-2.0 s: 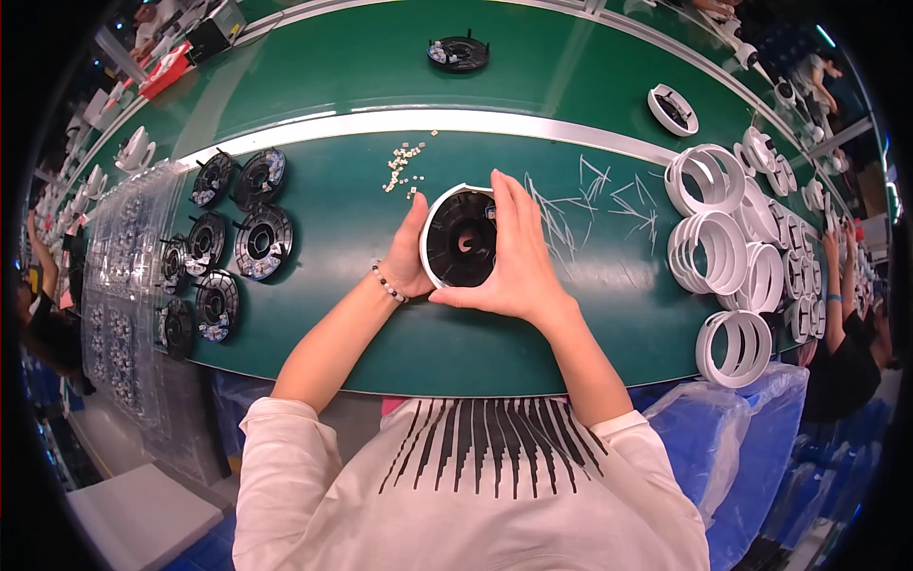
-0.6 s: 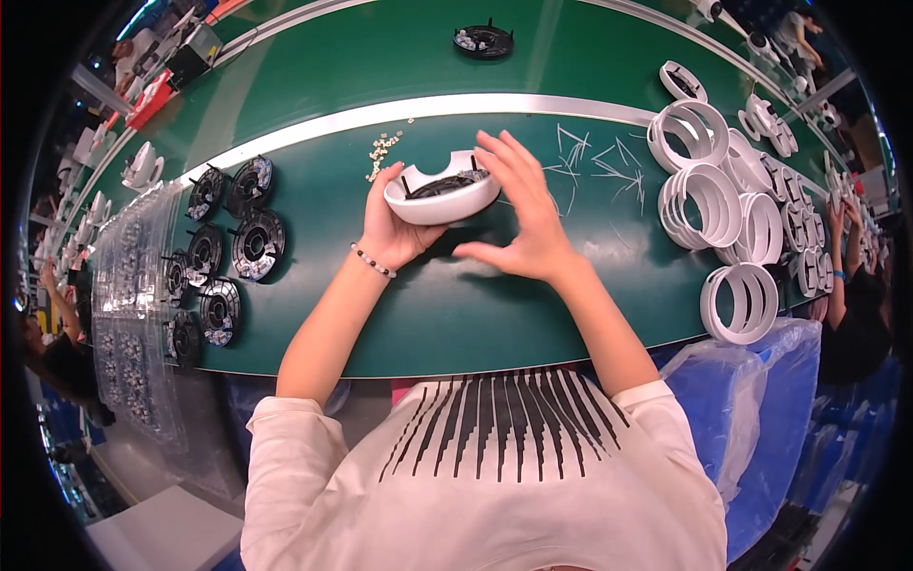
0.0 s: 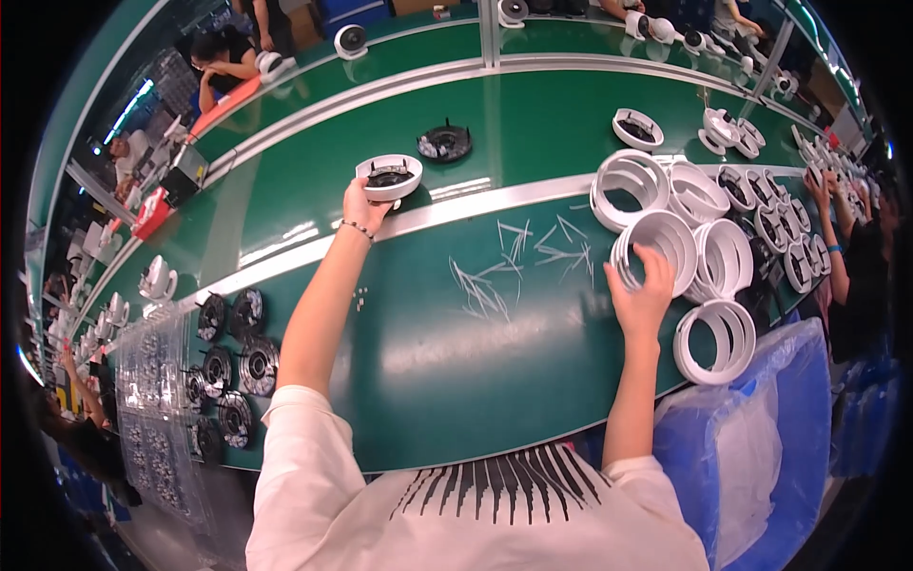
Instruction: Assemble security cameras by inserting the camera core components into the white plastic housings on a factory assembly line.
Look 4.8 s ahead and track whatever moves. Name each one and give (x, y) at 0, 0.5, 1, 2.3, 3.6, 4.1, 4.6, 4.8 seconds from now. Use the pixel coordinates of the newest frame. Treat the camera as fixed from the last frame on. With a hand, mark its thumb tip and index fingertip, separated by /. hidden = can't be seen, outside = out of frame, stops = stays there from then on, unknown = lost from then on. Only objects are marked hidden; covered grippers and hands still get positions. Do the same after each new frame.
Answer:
black camera core with circuit board: (388, 177) (423, 157) stops
white plastic housing ring: (388, 178) (423, 157) stops
black camera core with circuit board: (445, 143) (445, 143) (499, 151) (389, 274) (358, 291) (408, 306) (400, 328) (401, 330)
white plastic housing ring: (662, 251) (663, 250) (664, 254) (425, 391) (422, 346) (407, 311) (388, 337) (388, 338)
left hand: (365, 176)/(376, 173) (419, 111)/(415, 90) (506, 133)/(483, 114) (340, 280)/(340, 282) (332, 307)/(320, 288) (353, 291)/(411, 276) (360, 298)/(398, 286) (363, 299)/(404, 288)
right hand: (617, 267)/(640, 247) (629, 277)/(638, 268) (636, 282)/(641, 276) (422, 409)/(401, 333) (440, 376)/(424, 286) (413, 360)/(442, 248) (410, 379)/(420, 271) (409, 383)/(410, 279)

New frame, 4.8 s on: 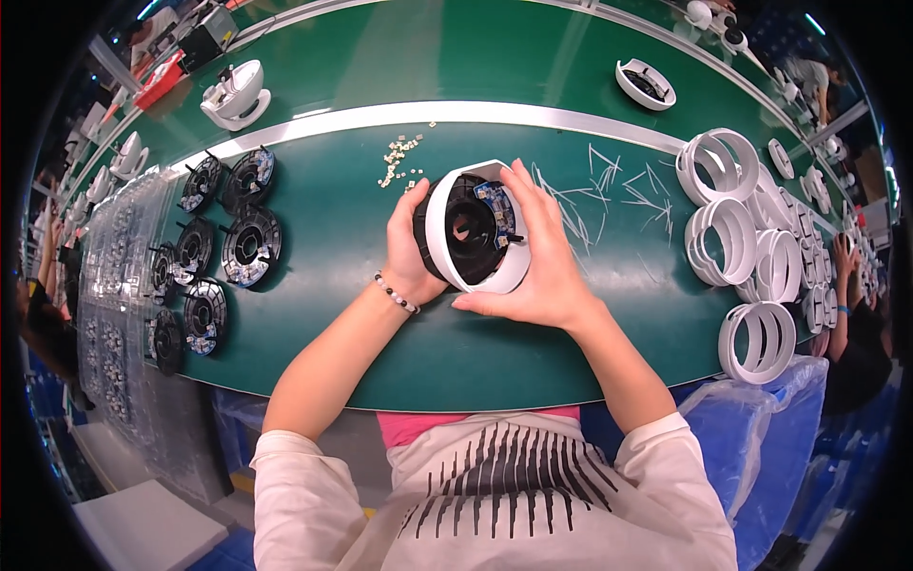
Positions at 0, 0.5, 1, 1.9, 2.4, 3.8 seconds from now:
black camera core with circuit board: (465, 228) (471, 241) (464, 226) (714, 97) stops
white plastic housing ring: (479, 228) (471, 240) (462, 225) (714, 97) stops
left hand: (424, 178)/(481, 178) (410, 172)/(493, 185) (428, 193)/(472, 181) (476, 42)/(455, 34) (579, 132)/(591, 93) (633, 294)/(643, 288)
right hand: (464, 300)/(510, 165) (473, 307)/(495, 170) (442, 283)/(516, 170) (428, 455)/(369, 368) (305, 564)/(333, 521) (370, 465)/(329, 464)

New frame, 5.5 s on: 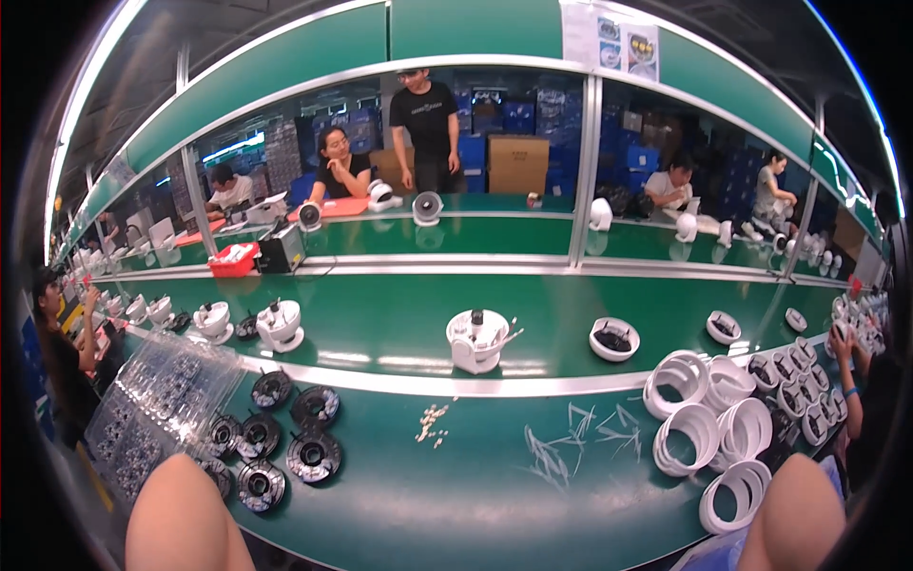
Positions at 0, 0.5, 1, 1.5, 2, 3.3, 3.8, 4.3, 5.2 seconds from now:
black camera core with circuit board: (315, 408) (315, 408) (315, 408) (315, 408) (315, 408) (423, 405) (490, 455) (488, 468) (491, 473)
white plastic housing ring: (690, 437) (690, 437) (690, 437) (690, 437) (681, 430) (518, 519) (526, 432) (499, 460) (510, 449)

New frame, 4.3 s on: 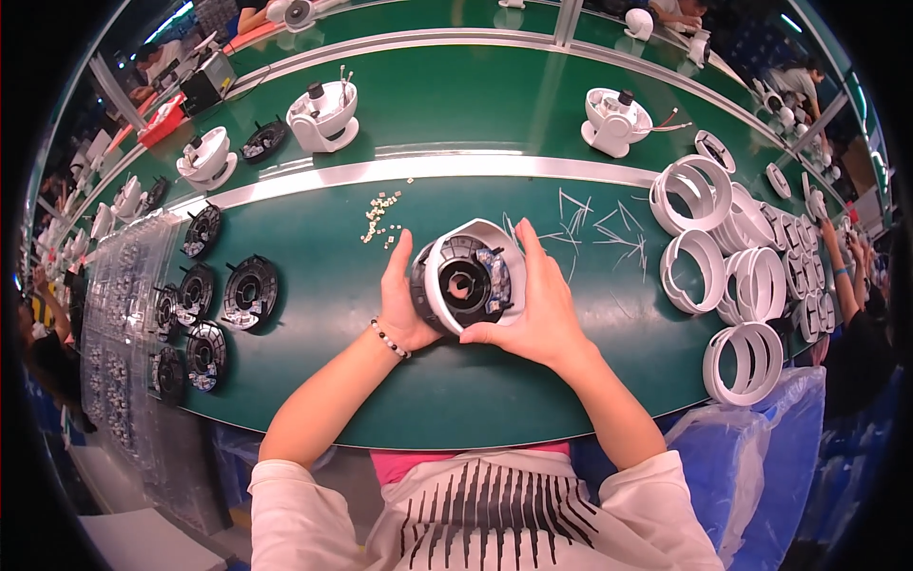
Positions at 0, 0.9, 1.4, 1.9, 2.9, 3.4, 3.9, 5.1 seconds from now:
black camera core with circuit board: (461, 285) (464, 289) (461, 281) (470, 284) (516, 263) (637, 148) (588, 106) (646, 120)
white plastic housing ring: (475, 278) (489, 260) (462, 274) (479, 274) (526, 259) (643, 148) (590, 105) (646, 120)
black camera core with circuit board: (264, 141) (264, 141) (264, 141) (264, 141) (264, 141) (264, 141) (264, 141) (466, 109)
left hand: (404, 227)/(482, 237) (410, 232)/(481, 233) (417, 234)/(482, 238) (432, 241)/(483, 240) (454, 239)/(504, 227) (566, 122)/(586, 133) (557, 100)/(534, 100) (463, 102)/(449, 90)
right hand: (464, 342)/(528, 225) (473, 325)/(545, 210) (460, 334)/(530, 217) (466, 349)/(530, 219) (465, 329)/(541, 213) (686, 241)/(702, 239) (667, 287)/(678, 287) (724, 264)/(724, 260)

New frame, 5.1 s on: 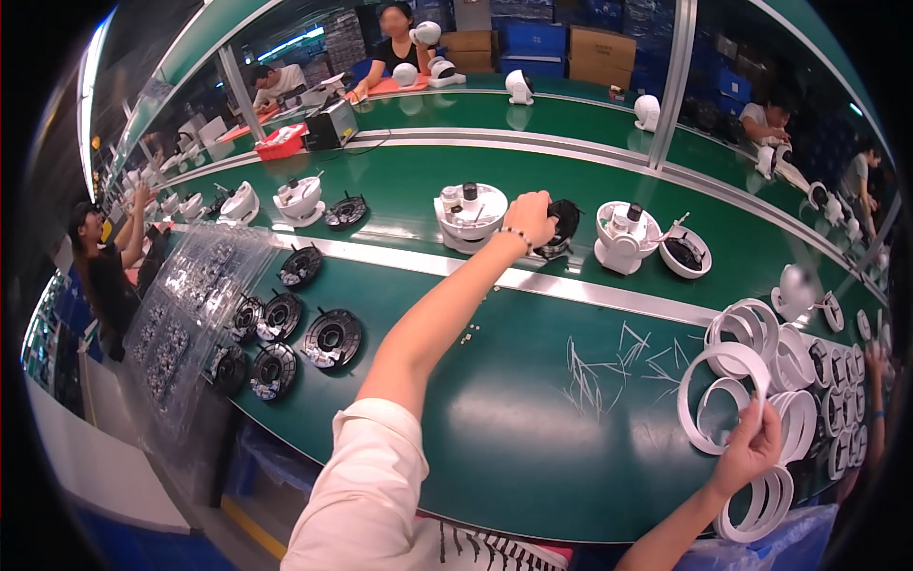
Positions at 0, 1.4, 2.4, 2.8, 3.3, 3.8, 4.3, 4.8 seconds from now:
black camera core with circuit board: (553, 227) (440, 337) (472, 393) (461, 397) (453, 391) (447, 397) (450, 395) (573, 298)
white plastic housing ring: (723, 398) (493, 454) (480, 397) (464, 399) (468, 393) (445, 397) (449, 394) (572, 300)
left hand: (550, 222)/(540, 207) (434, 344)/(427, 319) (443, 345)/(495, 354) (437, 349)/(492, 354) (446, 342)/(497, 353) (422, 337)/(498, 360) (444, 364)/(488, 355) (533, 254)/(562, 268)
right hand: (750, 406)/(751, 403) (515, 499)/(510, 401) (472, 436)/(537, 333) (453, 437)/(527, 346) (459, 443)/(533, 339) (447, 445)/(505, 344) (446, 433)/(508, 338) (656, 388)/(691, 360)

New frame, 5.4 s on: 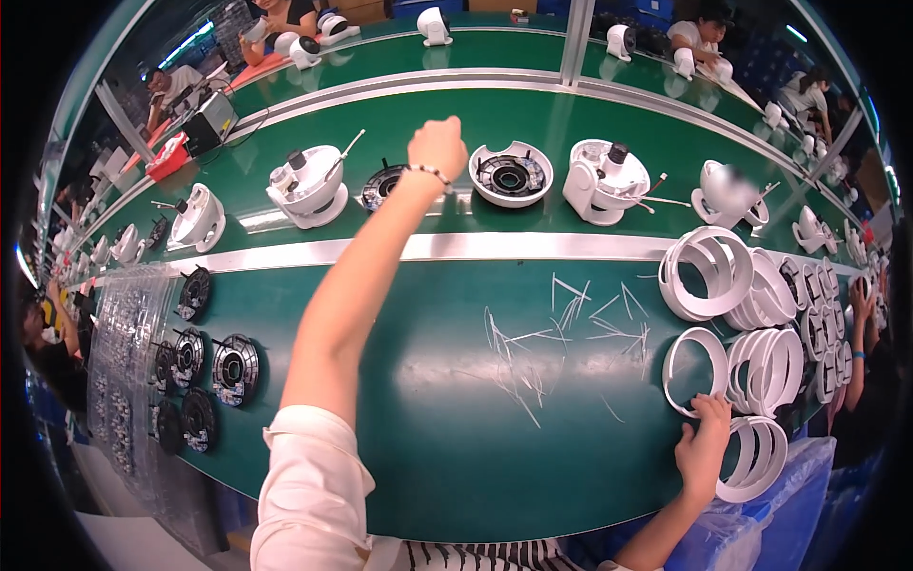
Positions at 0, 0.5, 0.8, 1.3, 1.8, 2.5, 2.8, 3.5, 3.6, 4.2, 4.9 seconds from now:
black camera core with circuit board: (385, 188) (419, 186) (405, 262) (370, 351) (347, 403) (352, 404) (338, 405) (356, 413) (362, 419) (391, 404) (430, 156)
white plastic housing ring: (695, 373) (563, 464) (484, 472) (429, 394) (344, 407) (333, 428) (332, 412) (357, 413) (363, 419) (388, 415) (432, 157)
left hand: (451, 143)/(453, 131) (414, 180)/(405, 158) (385, 260)/(380, 242) (364, 378)/(347, 330) (305, 348)/(364, 350) (309, 362)/(362, 361) (298, 349)/(356, 340) (330, 386)/(378, 354) (329, 386)/(378, 357) (343, 349)/(413, 360) (409, 161)/(421, 164)
right hand: (687, 427)/(697, 404) (529, 508)/(550, 504) (451, 514)/(451, 470) (410, 454)/(486, 321) (343, 456)/(402, 339) (364, 480)/(364, 357) (357, 472)/(364, 352) (377, 458)/(402, 343) (377, 464)/(409, 348) (429, 441)/(430, 422) (710, 385)/(732, 374)

